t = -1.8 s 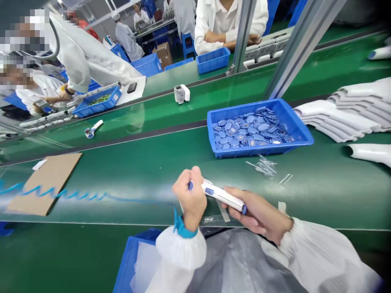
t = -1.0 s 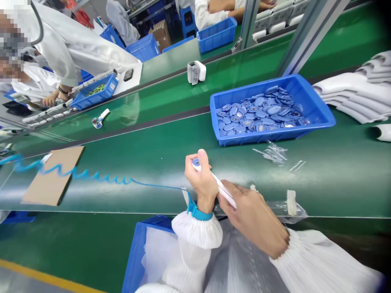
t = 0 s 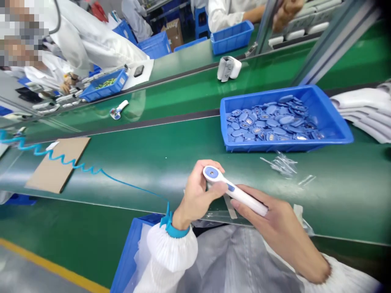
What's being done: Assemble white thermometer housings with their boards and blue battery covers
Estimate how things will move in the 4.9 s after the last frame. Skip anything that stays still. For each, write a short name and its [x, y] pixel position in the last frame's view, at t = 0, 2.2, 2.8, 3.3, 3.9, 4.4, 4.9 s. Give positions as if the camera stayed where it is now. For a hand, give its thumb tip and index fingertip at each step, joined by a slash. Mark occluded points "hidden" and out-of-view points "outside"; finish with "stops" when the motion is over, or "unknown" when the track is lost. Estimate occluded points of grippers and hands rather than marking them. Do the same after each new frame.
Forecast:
white thermometer with blue battery cover: [235, 190] [267, 62] stops
white thermometer housing with circuit board: [119, 110] [143, 74] [268, 202] [230, 178] [263, 192] [261, 189] [266, 192]
white housing half shell: outside outside outside outside outside outside [355, 185]
small clear plastic stick: hidden hidden hidden [290, 170] [346, 165] hidden hidden
left hand: [228, 180]/[222, 169] [156, 119]/[154, 119] [271, 210]/[259, 197] [221, 170]/[217, 169] [244, 182]/[238, 175] [236, 180]/[232, 176] [250, 181]/[249, 176]
right hand: [236, 200]/[230, 193] [264, 151]/[236, 153] [278, 198]/[269, 186] [301, 167]/[307, 175] [374, 166]/[369, 170] [314, 170]/[299, 164] unknown

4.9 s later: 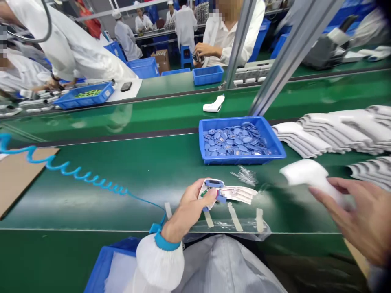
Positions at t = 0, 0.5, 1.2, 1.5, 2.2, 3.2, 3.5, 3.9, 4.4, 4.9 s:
white thermometer housing with circuit board: [226, 194] [218, 199] [214, 203] [213, 205] [187, 183] [203, 178] [210, 181] [216, 204] [199, 204] [213, 209]
white housing half shell: [284, 187] [219, 196] [213, 201] [211, 203] [190, 179] [203, 176] [211, 179] [216, 203] [200, 203] [213, 209]
blue oval battery cover: hidden hidden hidden hidden hidden [215, 167] [206, 179] [195, 193] [178, 182] [214, 199]
left hand: [219, 189]/[220, 185] [221, 198]/[217, 191] [226, 207]/[222, 201] [222, 210]/[213, 204] [192, 188]/[187, 183] [210, 180]/[210, 169] [213, 184]/[212, 181] [201, 180]/[196, 200] [182, 166]/[188, 184] [230, 213]/[212, 205]

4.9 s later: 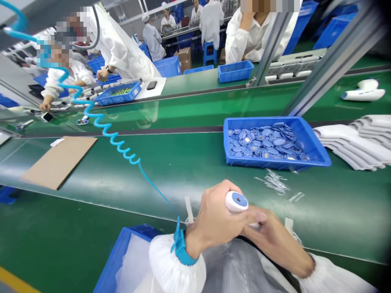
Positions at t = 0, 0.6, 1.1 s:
white thermometer housing with circuit board: [241, 208] [229, 219] [189, 108]
white housing half shell: [241, 208] [229, 219] [189, 108]
blue oval battery cover: [239, 199] [213, 191] hidden
left hand: [259, 216]/[239, 204] [229, 195]/[212, 198] unknown
right hand: [234, 222]/[232, 222] [234, 222]/[234, 220] [276, 179]/[273, 178]

